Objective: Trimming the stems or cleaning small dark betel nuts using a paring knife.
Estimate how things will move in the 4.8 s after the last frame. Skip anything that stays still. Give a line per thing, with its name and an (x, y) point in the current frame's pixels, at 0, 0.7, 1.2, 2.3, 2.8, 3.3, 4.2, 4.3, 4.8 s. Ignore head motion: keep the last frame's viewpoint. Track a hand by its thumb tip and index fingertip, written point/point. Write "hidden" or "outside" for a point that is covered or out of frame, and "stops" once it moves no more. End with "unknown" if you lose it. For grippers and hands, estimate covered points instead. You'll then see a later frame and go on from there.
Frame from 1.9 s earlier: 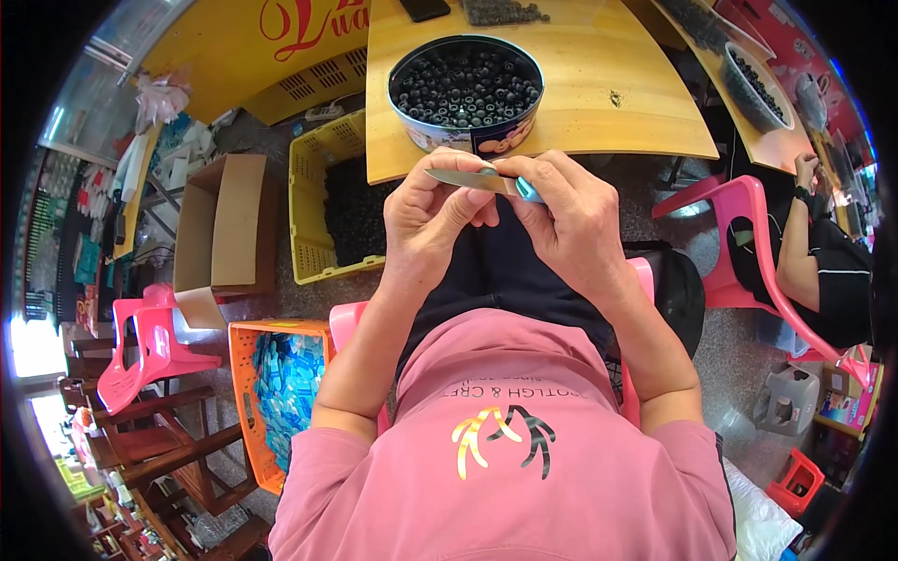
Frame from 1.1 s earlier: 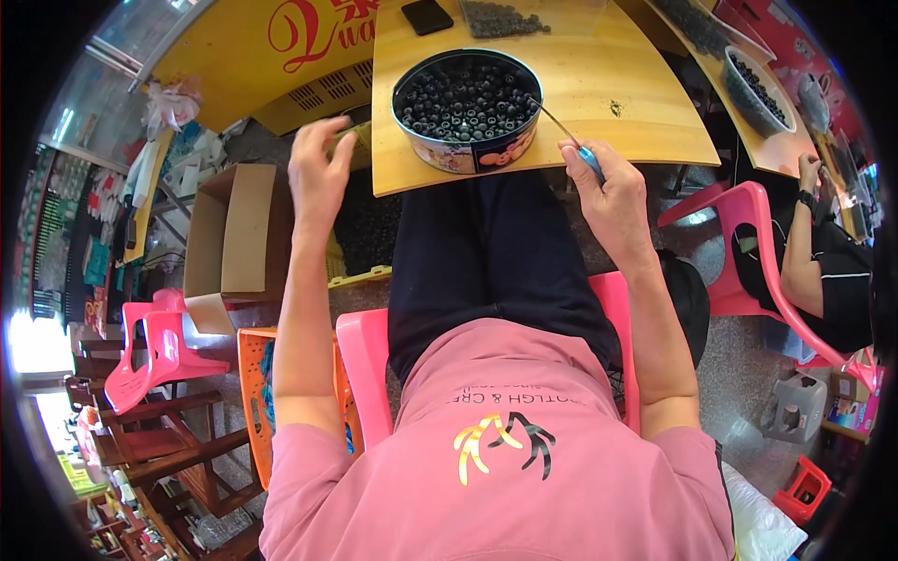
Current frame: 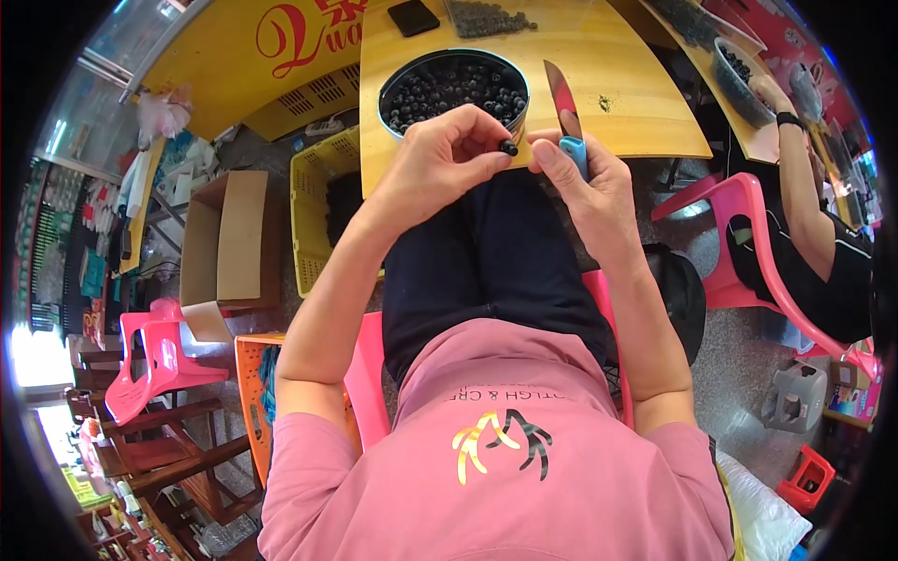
paring knife with blue handle: (571, 133) (568, 135) (560, 144) (552, 140) (556, 139) (518, 170) (551, 148) stops
small dark betel nut: (508, 147) (515, 153) (508, 164) (506, 164) (505, 165) (495, 156) (498, 166) stops
left hand: (503, 157)/(503, 139) (513, 171)/(510, 149) (507, 181)/(514, 158) (515, 177)/(508, 159) (498, 172)/(504, 160) (490, 166)/(490, 152) (492, 178)/(496, 158) (500, 187)/(502, 160) (490, 181)/(489, 160)
right hand: (542, 148)/(532, 144) (528, 153)/(523, 154) (524, 158)/(518, 159) (518, 156)/(514, 152) (530, 154)/(515, 154) (519, 178)/(524, 161) (525, 165)/(514, 171) stops

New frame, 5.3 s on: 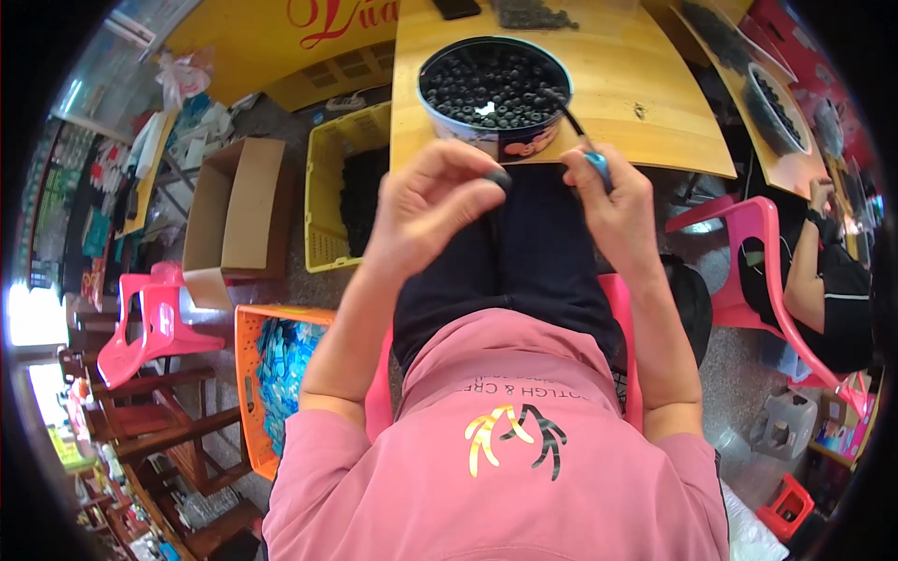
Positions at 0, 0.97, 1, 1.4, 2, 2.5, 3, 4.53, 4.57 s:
paring knife with blue handle: (588, 146) (608, 148) (609, 147) (613, 151) (601, 150) (611, 141) (614, 139) (578, 172) (578, 171)
small dark betel nut: hidden hidden hidden hidden hidden (555, 101) (566, 144) (554, 152) (553, 151)
left hand: (492, 191)/(489, 167) (478, 94)/(481, 85) (490, 98)/(492, 90) (499, 105)/(504, 97) (505, 104)/(503, 98) (554, 113)/(548, 96) (565, 161)/(558, 131) (546, 160)/(544, 146) (546, 160)/(544, 146)
right hand: (574, 160)/(571, 158) (590, 156)/(586, 160) (591, 158)/(586, 161) (597, 161)/(591, 164) (587, 159)/(582, 165) (590, 150)/(581, 154) (583, 150)/(572, 146) (570, 178)/(572, 162) (569, 178)/(571, 164)

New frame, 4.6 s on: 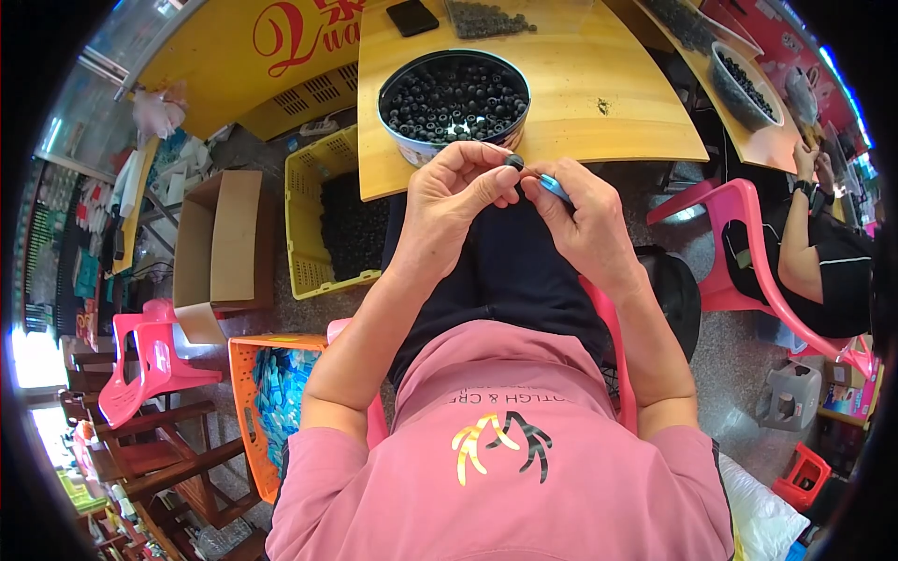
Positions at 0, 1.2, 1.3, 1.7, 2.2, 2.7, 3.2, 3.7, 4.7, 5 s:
paring knife with blue handle: (542, 178) (543, 158) (546, 155) (553, 156) (552, 158) (575, 157) (581, 156) (598, 158) (559, 143) (552, 145)
small dark betel nut: (514, 161) (506, 170) (512, 166) (516, 169) (510, 176) (293, 179) hidden hidden hidden hidden
left hand: (506, 172)/(504, 157) (499, 180)/(499, 163) (506, 180)/(505, 162) (515, 183)/(518, 163) (511, 190)/(518, 162) (304, 181)/(297, 170) (382, 115)/(383, 103) (471, 115)/(478, 107) (509, 184)/(515, 151) (504, 176)/(495, 156)
right hand: (533, 186)/(534, 171) (526, 177)/(520, 172) (525, 175)/(522, 169) (532, 177)/(527, 174) (528, 177)/(520, 175) (551, 169)/(542, 175) (559, 169)/(550, 174) (575, 168)/(564, 174) (537, 157)/(525, 159) (528, 156)/(522, 162)

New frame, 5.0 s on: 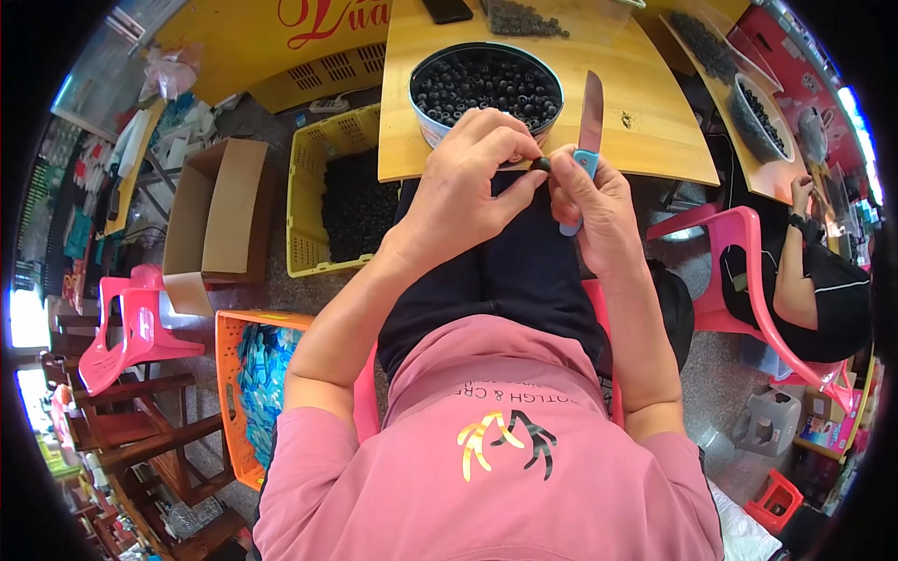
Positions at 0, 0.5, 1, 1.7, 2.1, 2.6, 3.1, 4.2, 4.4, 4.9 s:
paring knife with blue handle: (586, 150) (588, 155) (571, 180) (571, 169) (584, 175) (577, 173) (604, 172) (588, 161) stops
small dark betel nut: (540, 164) (546, 167) (542, 164) (556, 204) (537, 184) (336, 160) hidden hidden hidden hidden
left hand: (537, 173)/(532, 153) (543, 182)/(542, 162) (538, 175)/(535, 158) (549, 213)/(549, 193) (533, 199)/(536, 178) (343, 167)/(331, 155) (484, 107)/(488, 98) (538, 197)/(550, 174) (540, 197)/(546, 171) (537, 201)/(538, 177)
right hand: (562, 158)/(554, 162) (565, 160)/(556, 169) (558, 180)/(560, 168) (562, 173)/(566, 162) (559, 183)/(546, 187) (553, 174)/(543, 196) (581, 172)/(570, 192) (559, 173)/(547, 165) stops

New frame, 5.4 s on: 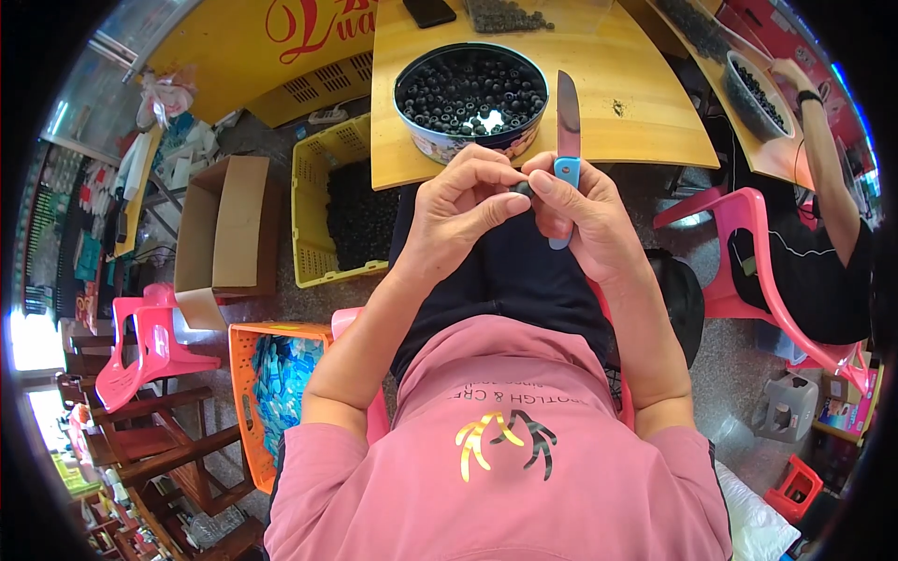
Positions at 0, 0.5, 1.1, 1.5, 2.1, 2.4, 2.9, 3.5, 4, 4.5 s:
paring knife with blue handle: (568, 157) (540, 185) (537, 182) (567, 166) (558, 174) (546, 180) (568, 170) (599, 165) (597, 165) (593, 148)
small dark betel nut: (522, 189) (502, 167) (499, 166) (505, 180) (511, 217) (407, 188) hidden hidden hidden hidden
left hand: (521, 205)/(520, 180) (501, 179)/(497, 160) (495, 176)/(491, 159) (506, 199)/(506, 181) (512, 234)/(513, 210) (405, 201)/(399, 182) (324, 150)/(319, 139) (482, 125)/(486, 112) (474, 133)/(486, 120) (514, 129)/(519, 114)
right hand: (540, 172)/(528, 169) (527, 189)/(524, 176) (525, 186)/(521, 174) (544, 178)/(534, 171) (526, 203)/(521, 201) (516, 204)/(508, 200) (547, 178)/(535, 195) (580, 171)/(563, 186) (576, 170)/(561, 185) (570, 153)/(552, 161)

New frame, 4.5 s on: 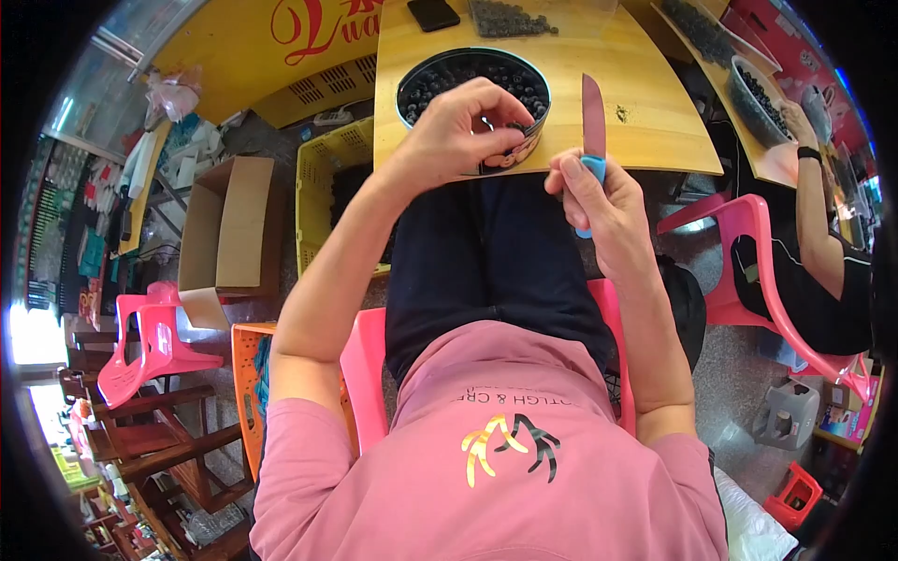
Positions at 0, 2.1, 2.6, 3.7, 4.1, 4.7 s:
paring knife with blue handle: (593, 156) (570, 151) (570, 156) (562, 156) (553, 153) (564, 143)
small dark betel nut: (519, 128) (517, 161) stops
left hand: (515, 136)/(521, 121) (521, 178)/(515, 154) (511, 173)/(507, 152) (508, 178)/(507, 155) (510, 182)/(512, 159) (510, 180)/(514, 154)
right hand: (570, 162)/(553, 169) (542, 165)/(529, 163) (558, 157)/(527, 168) (538, 171)/(533, 168) (529, 171)/(528, 169) (526, 162)/(523, 160)

